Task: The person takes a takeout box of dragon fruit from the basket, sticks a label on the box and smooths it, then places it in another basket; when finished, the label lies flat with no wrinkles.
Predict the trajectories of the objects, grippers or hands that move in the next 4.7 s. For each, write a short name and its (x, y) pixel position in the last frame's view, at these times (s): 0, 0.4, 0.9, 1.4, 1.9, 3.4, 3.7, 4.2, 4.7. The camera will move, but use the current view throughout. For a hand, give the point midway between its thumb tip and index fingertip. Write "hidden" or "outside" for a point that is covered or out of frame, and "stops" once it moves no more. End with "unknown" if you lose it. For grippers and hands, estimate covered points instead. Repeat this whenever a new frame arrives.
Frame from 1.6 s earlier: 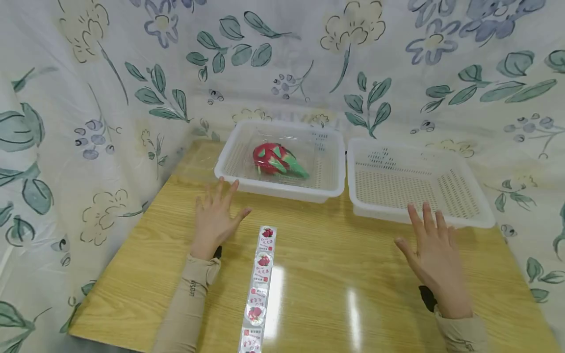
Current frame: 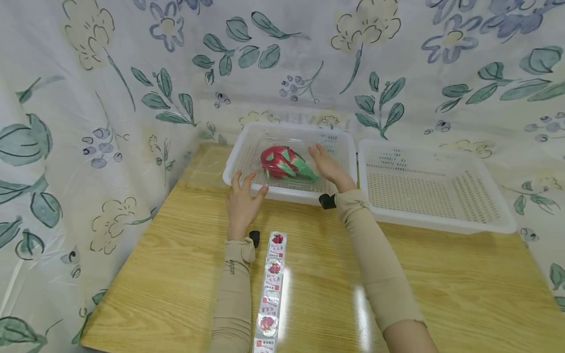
clear takeout box with dragon fruit: (292, 162) (292, 162) (289, 162) (285, 160) (283, 161) (295, 153) (311, 169) (341, 221) (344, 264)
left hand: (255, 179) (256, 179) (254, 180) (254, 180) (255, 180) (258, 155) (268, 165) (301, 220) (312, 264)
right hand: (307, 144) (312, 141) (308, 150) (303, 148) (303, 152) (328, 151) (350, 170) (384, 230) (385, 268)

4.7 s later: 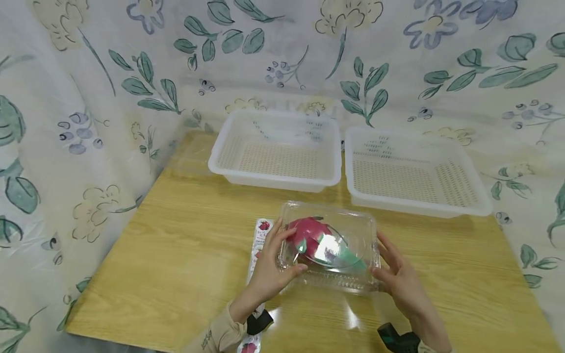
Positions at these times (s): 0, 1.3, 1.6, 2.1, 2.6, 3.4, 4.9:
strip of fruit labels: (254, 279) (254, 279) (255, 283) (253, 285) (255, 290) (287, 295) (295, 282)
dragon fruit label sticker: (263, 230) (263, 230) (263, 233) (258, 228) (262, 234) (301, 236) (287, 224)
left hand: (298, 247) (258, 219) (258, 227) (253, 217) (258, 219) (299, 218) (270, 208)
right hand: (368, 249) (369, 254) (367, 253) (368, 252) (378, 236) (314, 226) (296, 240)

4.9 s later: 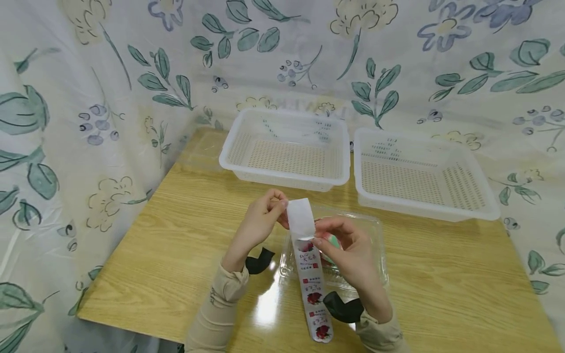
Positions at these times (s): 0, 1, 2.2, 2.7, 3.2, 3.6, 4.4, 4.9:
strip of fruit labels: (310, 275) (268, 267) (285, 256) stops
dragon fruit label sticker: (301, 219) (343, 224) (342, 237) stops
left hand: (282, 204) (251, 198) (333, 243) (329, 250) (326, 258) (331, 265) (331, 265) (339, 256)
right hand: (309, 235) (344, 213) (338, 214) (332, 220) (333, 238) (331, 254) (335, 246) (332, 237)

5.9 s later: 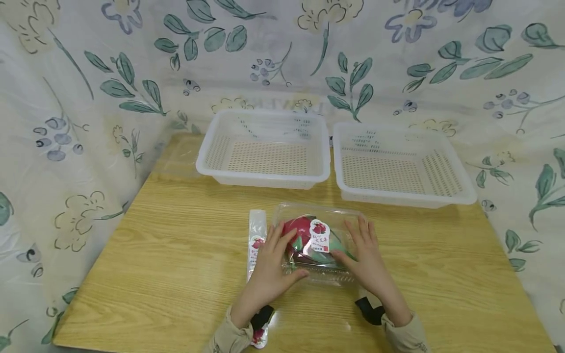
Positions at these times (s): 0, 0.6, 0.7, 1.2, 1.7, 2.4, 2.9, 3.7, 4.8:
clear takeout box with dragon fruit: (320, 242) (320, 243) (321, 243) (332, 234) (355, 204) (378, 173) (393, 160) (397, 150) (386, 171)
dragon fruit label sticker: (320, 236) (320, 237) (321, 237) (332, 227) (354, 196) (377, 162) (393, 149) (395, 135) (384, 161)
left hand: (297, 252) (284, 241) (285, 242) (292, 233) (313, 203) (337, 168) (354, 163) (354, 182) (349, 180)
right hand: (333, 236) (355, 244) (356, 244) (369, 235) (400, 201) (421, 167) (436, 152) (431, 143) (414, 165)

